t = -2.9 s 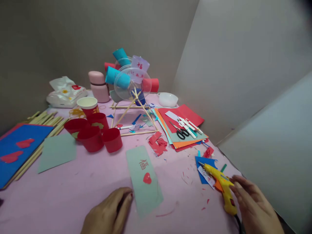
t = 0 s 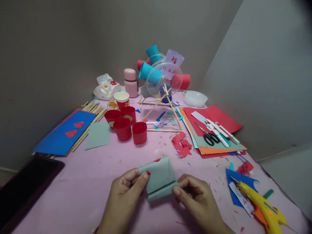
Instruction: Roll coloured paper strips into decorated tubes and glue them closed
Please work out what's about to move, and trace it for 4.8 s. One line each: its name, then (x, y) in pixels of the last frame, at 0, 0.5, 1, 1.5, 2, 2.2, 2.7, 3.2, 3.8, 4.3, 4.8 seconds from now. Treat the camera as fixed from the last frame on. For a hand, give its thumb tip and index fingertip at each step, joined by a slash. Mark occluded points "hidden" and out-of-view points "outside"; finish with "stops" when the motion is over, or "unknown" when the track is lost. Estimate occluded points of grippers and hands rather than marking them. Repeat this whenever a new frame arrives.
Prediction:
pale green paper with red heart and character: (159, 179) (161, 177) (162, 176) (162, 176) (162, 176) (163, 175) (163, 173) (163, 172) (168, 169) (167, 169) (168, 175)
left hand: (152, 173)/(149, 190) (156, 176)/(159, 179) (158, 176)/(159, 183) (158, 178)/(157, 185) (161, 181)/(160, 180) (163, 183)/(161, 176) (163, 186)/(161, 167) (164, 185)/(160, 169) (159, 183)/(161, 181) (158, 180)/(159, 186) (160, 180)/(159, 191)
right hand: (173, 187)/(178, 197) (174, 186)/(180, 198) (175, 185)/(180, 197) (174, 184)/(180, 196) (174, 184)/(180, 195) (175, 183)/(180, 194) (176, 180)/(181, 191) (176, 179)/(179, 176) (178, 176)/(180, 182) (177, 180)/(177, 186) (177, 182)/(176, 188)

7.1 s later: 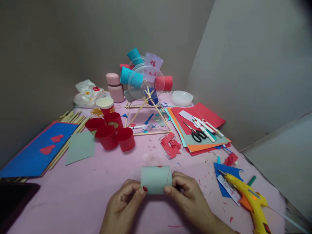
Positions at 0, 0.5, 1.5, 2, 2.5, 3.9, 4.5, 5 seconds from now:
pale green paper with red heart and character: (156, 180) (156, 182) (160, 193) (155, 180) (152, 176) (162, 182) (144, 161) (142, 158)
left hand: (147, 188)/(148, 198) (153, 193)/(154, 199) unknown
right hand: (165, 187)/(173, 197) (160, 196)/(161, 197) (173, 189)/(165, 199) (172, 186)/(165, 190) (163, 184)/(163, 191) (179, 190)/(171, 168) (158, 187)/(158, 158) (158, 187)/(159, 157)

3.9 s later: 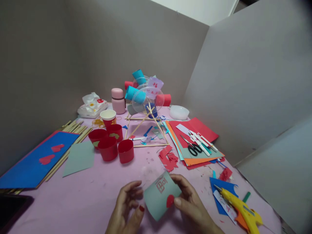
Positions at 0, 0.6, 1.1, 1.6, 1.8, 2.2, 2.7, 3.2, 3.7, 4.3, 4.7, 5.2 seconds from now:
pale green paper with red heart and character: (161, 195) (143, 173) (142, 170) (144, 170) (145, 170) (150, 171) (163, 184) (154, 178) (143, 168) (144, 169) (139, 167) (152, 173)
right hand: (177, 202)/(170, 180) (156, 200)/(157, 170) (157, 201)/(158, 170) (153, 207)/(154, 171) (155, 203)/(157, 170) (159, 199)/(158, 171) (162, 196)/(167, 177) (169, 187)/(170, 169) (169, 183)/(165, 175) (166, 185)/(161, 180) (166, 187)/(161, 182) (170, 182)/(164, 177)

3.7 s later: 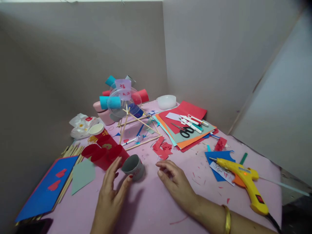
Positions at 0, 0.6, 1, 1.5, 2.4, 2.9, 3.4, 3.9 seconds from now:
pale green paper with red heart and character: (134, 168) (135, 169) (132, 168) (140, 170) (145, 175) (148, 176) (133, 173) (96, 188)
left hand: (128, 175)/(121, 159) (130, 170)/(141, 155) (125, 173)/(136, 153) (134, 179)/(139, 158) (146, 188)/(148, 178) (140, 182)/(147, 185) (122, 185)/(127, 189) (93, 186)/(99, 176)
right hand: (159, 173)/(155, 167) (158, 176)/(153, 172) (158, 177)/(153, 174) (158, 172)/(155, 169) (156, 185)/(151, 194) (155, 183)/(157, 197) (157, 180)/(152, 183) (159, 174)/(157, 179)

